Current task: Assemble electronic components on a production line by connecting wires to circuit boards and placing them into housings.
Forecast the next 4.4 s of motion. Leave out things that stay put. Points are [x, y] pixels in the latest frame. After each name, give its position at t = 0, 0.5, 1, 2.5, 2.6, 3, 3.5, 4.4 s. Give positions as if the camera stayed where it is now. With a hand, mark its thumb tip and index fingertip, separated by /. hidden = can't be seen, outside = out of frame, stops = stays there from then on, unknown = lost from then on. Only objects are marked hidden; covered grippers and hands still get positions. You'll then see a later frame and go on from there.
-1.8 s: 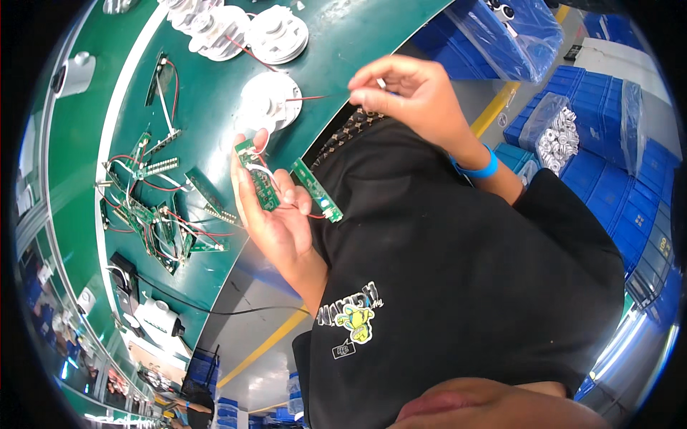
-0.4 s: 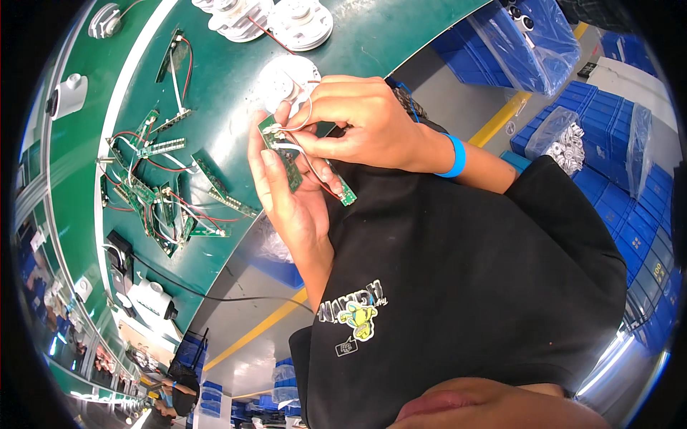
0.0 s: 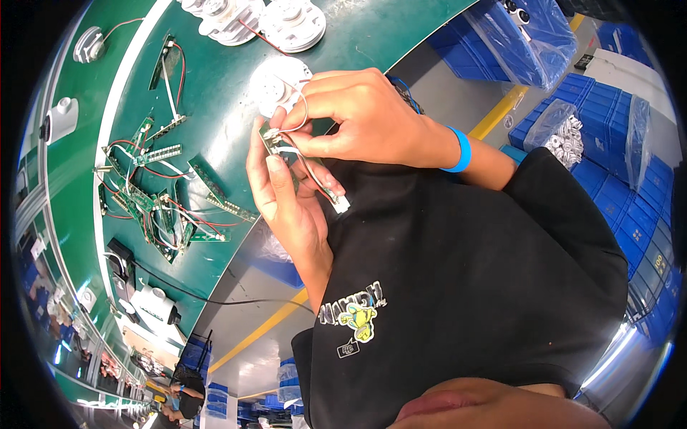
green wired circuit board pair: [298, 166] [304, 169] [241, 104] [58, 121] stops
white round housing: [89, 45] [89, 45] [89, 45] [77, 153] [69, 157] [246, 135] [280, 110] [265, 121]
red wire with white connectors: hidden hidden hidden hidden hidden hidden outside [336, 65]
left hand: [266, 154]/[256, 122] [270, 157]/[261, 124] [313, 111]/[222, 84] [69, 149]/[63, 153] [63, 153]/[60, 156] [286, 148]/[215, 109] [320, 123]/[232, 101] [305, 130]/[208, 103]
right hand: [298, 138]/[294, 126] [298, 138]/[295, 131] [318, 98]/[299, 76] [440, 131]/[441, 125] [440, 128]/[441, 123] [399, 72]/[394, 61] outside [337, 61]/[333, 58]

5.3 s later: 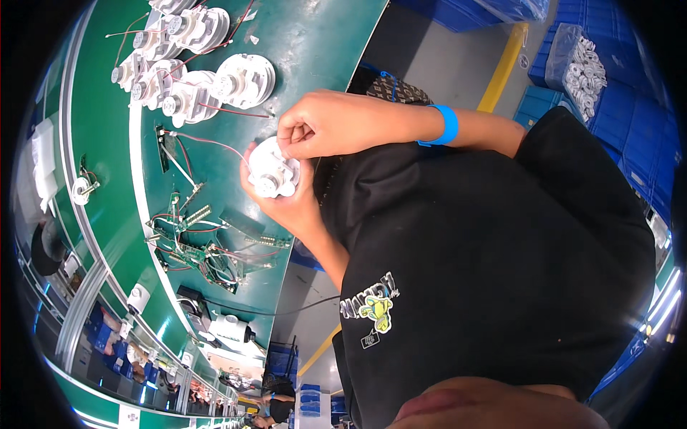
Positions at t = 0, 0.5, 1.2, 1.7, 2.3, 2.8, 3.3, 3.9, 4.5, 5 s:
white round housing: [273, 168] [279, 157] [269, 140] stops
red wire with white connectors: [283, 148] [293, 144] [315, 114] [315, 114] hidden hidden hidden hidden [316, 109] [284, 127]
green wired circuit board pair: [175, 159] [175, 159] [175, 159] [160, 205] [247, 258] [279, 232] [252, 229] [255, 227] [293, 221] [300, 214]
left hand: [303, 149]/[248, 151] [315, 139]/[257, 140] [208, 183]/[181, 177] [139, 219]/[140, 204] [216, 290]/[200, 252] [236, 227]/[237, 191] [247, 223]/[236, 189] [262, 223]/[244, 193] [251, 224]/[237, 190] [258, 210]/[244, 174]
right hand: [288, 153]/[292, 147] [293, 144]/[294, 139] [215, 81]/[204, 59] [203, 82]/[180, 75] [229, 181]/[219, 178] [259, 213]/[248, 210] [267, 201]/[257, 202] [268, 208]/[262, 207] [343, 108]/[319, 88] [285, 112]/[264, 103]

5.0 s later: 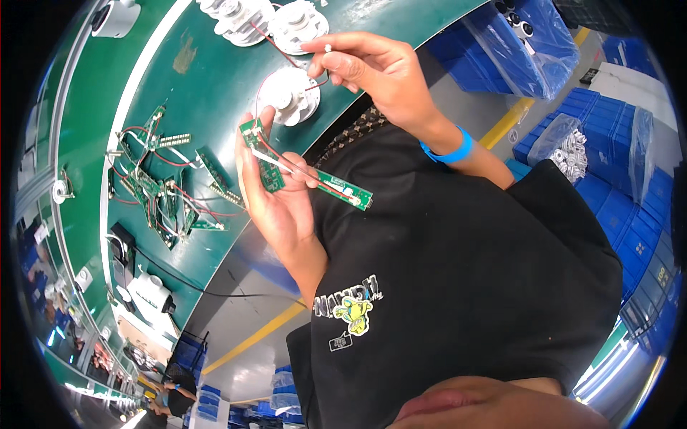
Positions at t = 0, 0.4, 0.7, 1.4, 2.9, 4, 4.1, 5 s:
red wire with white connectors: [323, 75] [275, 118] [274, 120] [292, 109] hidden hidden hidden hidden
green wired circuit board pair: [290, 169] [287, 167] [280, 159] [294, 161] [87, 65] stops
bundle of red wires: hidden hidden hidden hidden outside [305, 149] [312, 146] [308, 95]
left hand: [247, 151]/[245, 115] [248, 151]/[244, 117] [248, 152]/[244, 117] [259, 156]/[250, 126] [131, 102]/[135, 99] [288, 139]/[292, 114] [297, 141]/[299, 121] [256, 121]/[290, 123]
right hand: [329, 64]/[311, 50] [286, 140]/[284, 131] [285, 139]/[279, 129] [284, 151]/[284, 136] outside [315, 156]/[307, 140] [319, 156]/[311, 146] [343, 123]/[331, 117]

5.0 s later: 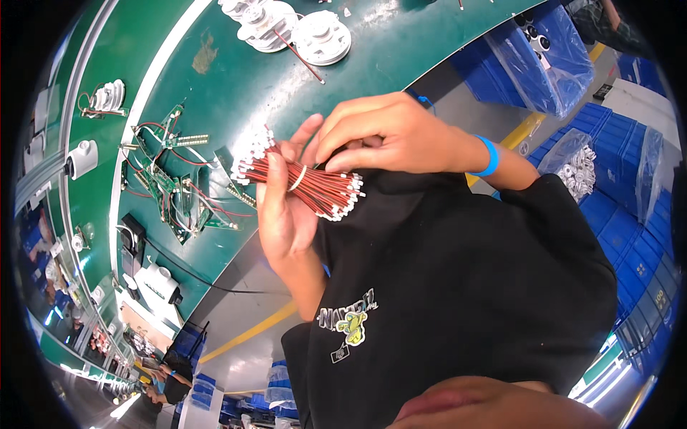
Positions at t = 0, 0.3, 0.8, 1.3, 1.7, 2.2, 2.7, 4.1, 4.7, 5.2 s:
bundle of red wires: [299, 179] [314, 174] [326, 168] [331, 158] [325, 163] [325, 161] [322, 164] [284, 157] [300, 182] [308, 181]
pale rubber band: [298, 178] [315, 176] [353, 178] [350, 171] [337, 173] [333, 171] [349, 176] [339, 170] [351, 153] [349, 168]
left hand: [259, 154]/[291, 157] [279, 151]/[311, 145] [301, 144]/[327, 148] [287, 130]/[321, 129] [298, 132]/[324, 132] [305, 130]/[315, 120] [307, 132]/[322, 123] [235, 130]/[247, 145] [245, 154]/[268, 163] [271, 155]/[295, 160]
right hand: [339, 165]/[328, 158] [330, 170]/[328, 158] [370, 179]/[383, 164] [372, 160]/[381, 159] [358, 167]/[354, 157] [351, 168]/[348, 154] [375, 182]/[376, 169] [362, 192]/[353, 183] [391, 91]/[362, 119] [358, 170]/[350, 168]

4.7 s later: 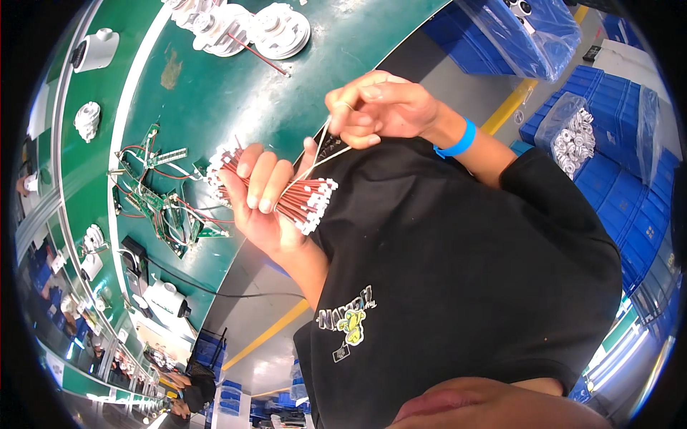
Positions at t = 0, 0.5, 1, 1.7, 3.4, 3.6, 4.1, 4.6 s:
bundle of red wires: [275, 191] [281, 190] [263, 180] [319, 110] outside stops
pale rubber band: [319, 157] [321, 171] [328, 163] hidden [422, 103] [422, 104] [444, 25] outside
white round housing: [87, 121] [87, 121] [87, 121] [87, 121] [90, 209] [89, 220] [113, 207] [249, 107]
left hand: [217, 172]/[239, 178] [239, 171]/[264, 172] [223, 158]/[246, 159] [320, 73]/[317, 86] [90, 205]/[75, 196] [94, 218]/[76, 228] [112, 234]/[105, 182] [299, 105]/[227, 107]
right hand: [354, 84]/[326, 120] [333, 170]/[325, 168] [365, 153]/[379, 150] [378, 153]/[380, 152] [423, 107]/[418, 110] [420, 101]/[413, 106] [452, 21]/[443, 26] outside

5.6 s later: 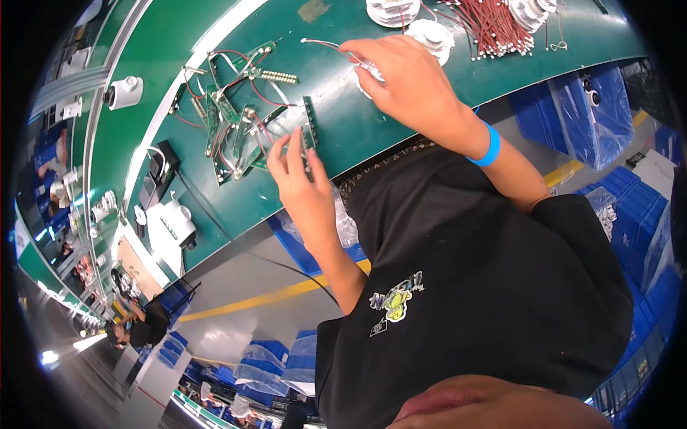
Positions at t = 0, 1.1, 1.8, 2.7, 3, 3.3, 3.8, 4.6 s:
green wired circuit board pair: [261, 134] [248, 118] [288, 156] [337, 126] stops
left hand: [314, 153]/[298, 131] [253, 133]/[230, 117] [245, 172]/[245, 137] [323, 127]/[321, 103] [327, 128]/[327, 104] [332, 128]/[332, 103] [339, 126]/[332, 101] [329, 124]/[327, 101]
right hand: [363, 69]/[348, 47] [389, 34]/[369, 19] [369, 74]/[352, 70] [357, 117]/[358, 113] [361, 115]/[368, 110] [367, 112]/[382, 111] [361, 114]/[370, 108] [355, 110]/[357, 106]

